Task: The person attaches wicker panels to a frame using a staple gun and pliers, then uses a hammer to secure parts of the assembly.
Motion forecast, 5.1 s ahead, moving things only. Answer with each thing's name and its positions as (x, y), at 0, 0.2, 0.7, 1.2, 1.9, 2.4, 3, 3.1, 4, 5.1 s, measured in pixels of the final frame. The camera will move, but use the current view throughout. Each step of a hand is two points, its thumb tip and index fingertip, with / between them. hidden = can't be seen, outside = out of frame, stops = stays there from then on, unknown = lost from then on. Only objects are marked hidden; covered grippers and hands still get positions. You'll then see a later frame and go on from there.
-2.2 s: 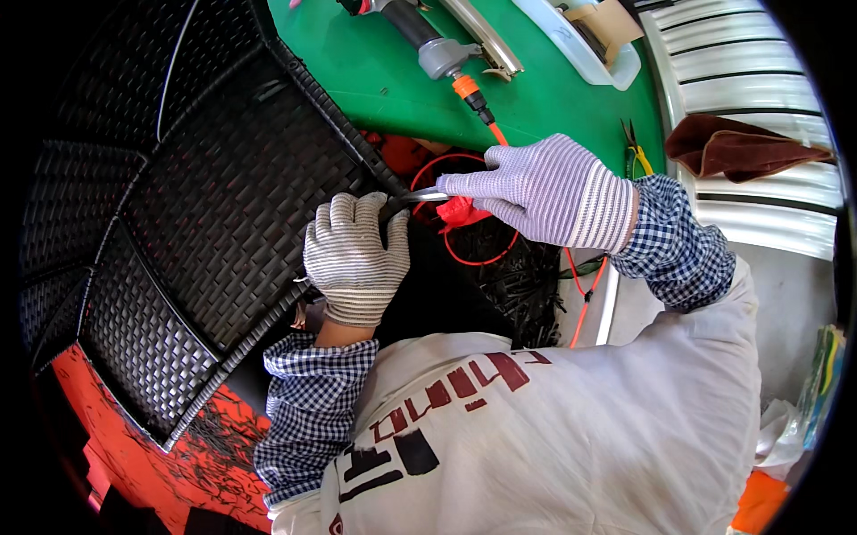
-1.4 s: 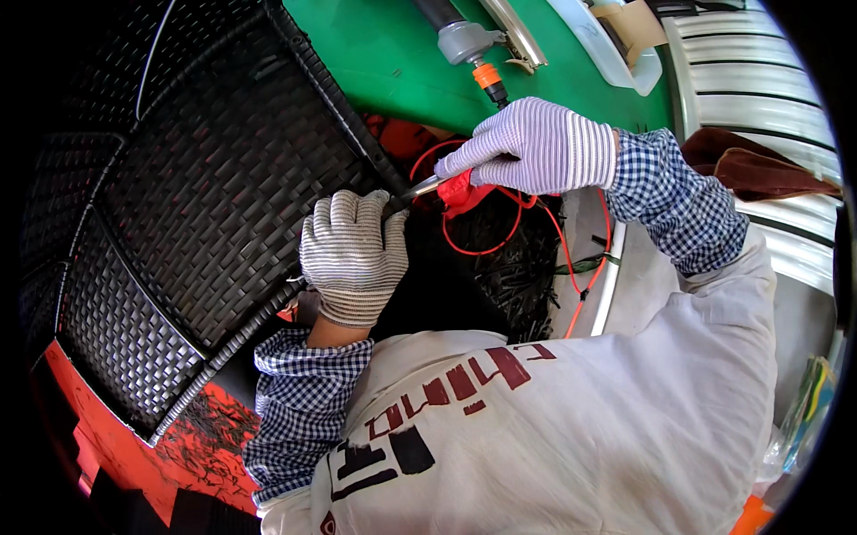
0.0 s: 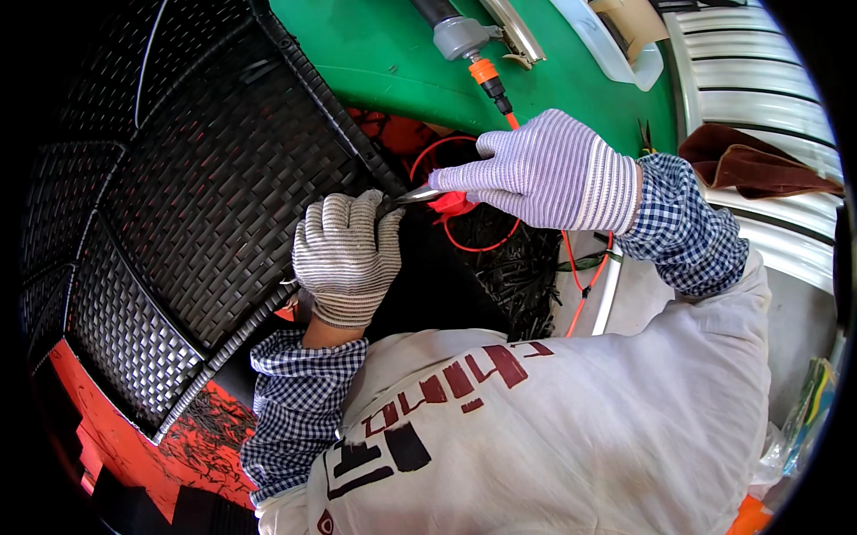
right hand: (487, 181)/(439, 173) (491, 183)/(441, 171) (495, 186)/(428, 179) (499, 190)/(428, 179) (496, 191)/(427, 183) (492, 193)/(432, 181) (463, 184)/(428, 176) (463, 183)/(430, 177) (483, 180)/(425, 165) (455, 178)/(428, 173)

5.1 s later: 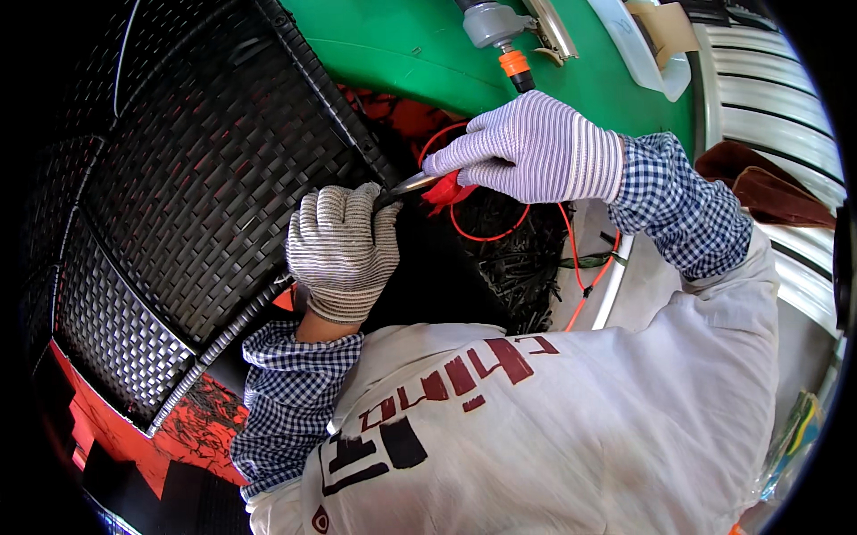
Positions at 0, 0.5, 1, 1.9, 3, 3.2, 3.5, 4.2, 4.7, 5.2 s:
pointed metal weaving tool with red-wrapped handle: (423, 179) (454, 145) (435, 183) (425, 189) (423, 183) (421, 180) (428, 168) (419, 184) stops
right hand: (464, 173)/(435, 165) (492, 165)/(457, 140) (487, 190)/(439, 166) (500, 192)/(437, 172) (470, 176)/(437, 160) (460, 175)/(432, 164) (476, 165)/(438, 146) (494, 184)/(430, 172) (496, 186)/(434, 171) (490, 191)/(433, 174)

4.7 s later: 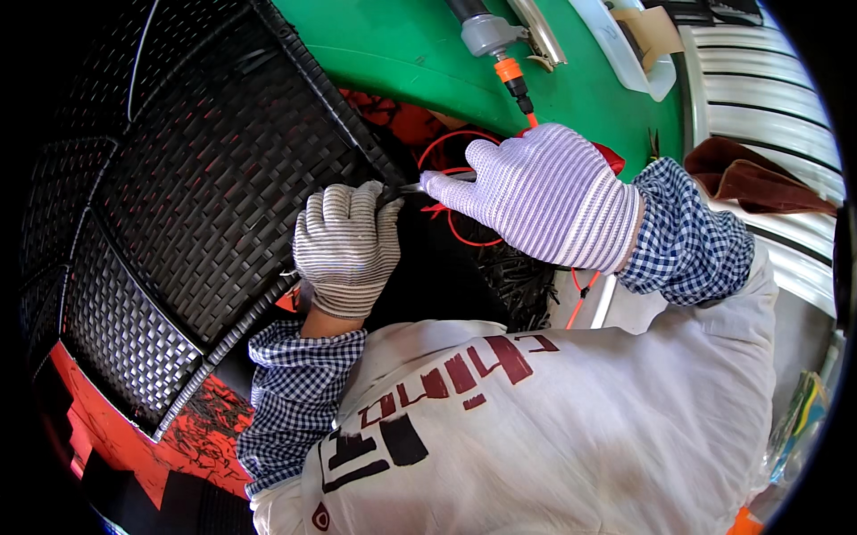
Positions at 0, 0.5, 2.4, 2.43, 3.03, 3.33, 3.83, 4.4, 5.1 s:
pointed metal weaving tool with red-wrapped handle: (418, 187) (414, 190) (479, 167) (478, 171) (444, 188) (442, 195) (441, 189) (434, 188) (441, 177)
right hand: (486, 185)/(429, 173) (480, 189)/(428, 175) (514, 186)/(483, 146) (513, 191)/(481, 153) (501, 204)/(450, 179) (516, 200)/(452, 184) (514, 196)/(449, 178) (507, 189)/(442, 176) (477, 181)/(441, 166)

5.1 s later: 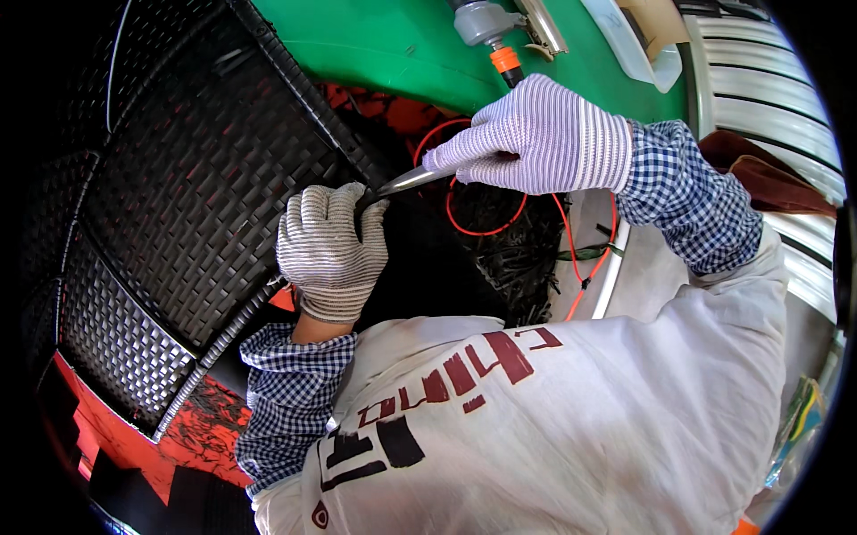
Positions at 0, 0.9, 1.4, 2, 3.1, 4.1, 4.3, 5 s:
pointed metal weaving tool with red-wrapped handle: (428, 174) (425, 185) (421, 190) (421, 187) (427, 169) (439, 161) (438, 162) (451, 160)
right hand: (467, 177)/(428, 162) (495, 184)/(434, 170) (501, 196)/(451, 173) (499, 188)/(435, 175) (468, 170)/(435, 157) (470, 162)/(442, 151) (473, 165)/(445, 152) (486, 167)/(453, 146)

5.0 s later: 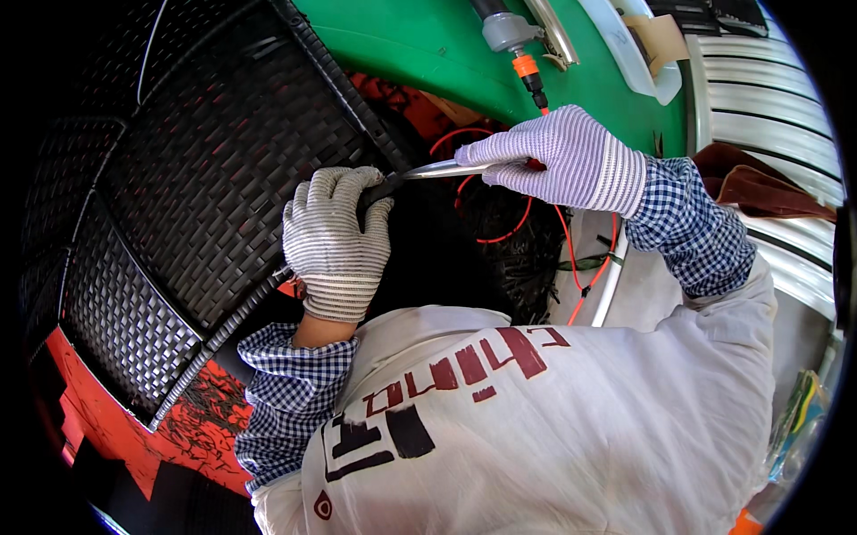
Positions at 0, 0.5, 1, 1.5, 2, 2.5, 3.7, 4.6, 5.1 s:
black wicker panel assembly: (174, 174) (174, 172) (164, 174) (153, 119) (144, 67) (126, 90) (92, 368) (97, 379) (91, 369)
pointed metal weaving tool with red-wrapped handle: (462, 167) (447, 175) (506, 159) (483, 189) (461, 197) (459, 189) (64, 351) (75, 369) (69, 352)
left hand: (380, 197)/(371, 176) (376, 195)/(372, 176) (385, 189)/(366, 172) (375, 188)/(355, 177) (333, 193)/(317, 188) unknown
right hand: (495, 175)/(464, 154) (494, 185)/(459, 163) (522, 182)/(512, 136) (495, 215)/(491, 179) (479, 226)/(469, 192) (487, 218)/(475, 178) (93, 382)/(69, 335) (102, 392)/(76, 348) (98, 379)/(69, 332)

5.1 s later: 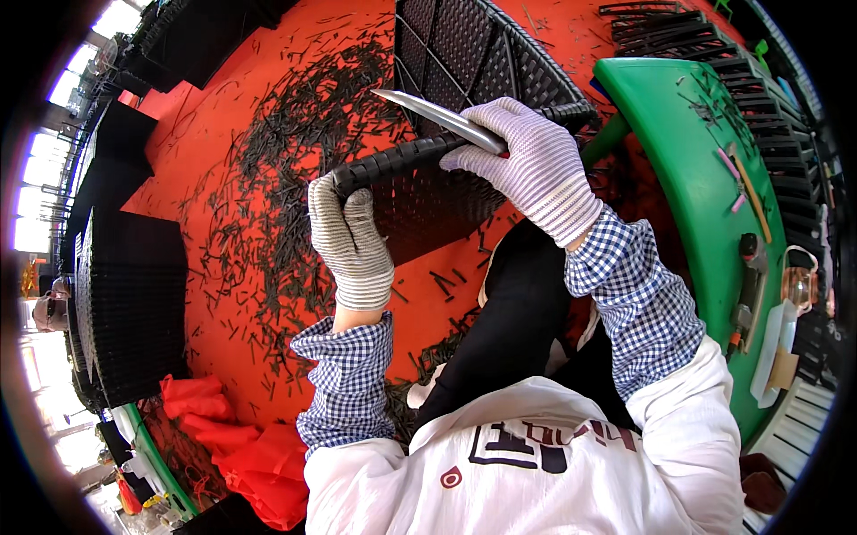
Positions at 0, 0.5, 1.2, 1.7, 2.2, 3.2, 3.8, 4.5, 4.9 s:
black wicker panel assembly: (435, 150) (434, 150) (454, 164) (462, 160) (473, 162) (594, 165) (613, 239) (609, 241) (621, 248)
pointed metal weaving tool with red-wrapped handle: (453, 122) (458, 112) (462, 106) (466, 102) (472, 102) (611, 213) (634, 316) (701, 387) (670, 408)
left hand: (358, 185)/(352, 175) (372, 195)/(361, 181) (347, 171)/(354, 145) (357, 163)/(371, 130) (402, 148)/(415, 104) (554, 336)/(532, 311) (578, 400)/(593, 387) (597, 392)/(614, 376) (607, 383)/(615, 367)
right hand: (444, 165)/(468, 121) (450, 156)/(473, 115) (454, 149)/(477, 108) (457, 143)/(483, 110) (461, 142)/(486, 107) (634, 238)/(624, 230) (638, 340)/(645, 330) (684, 376)/(671, 375) (666, 421)/(679, 409)

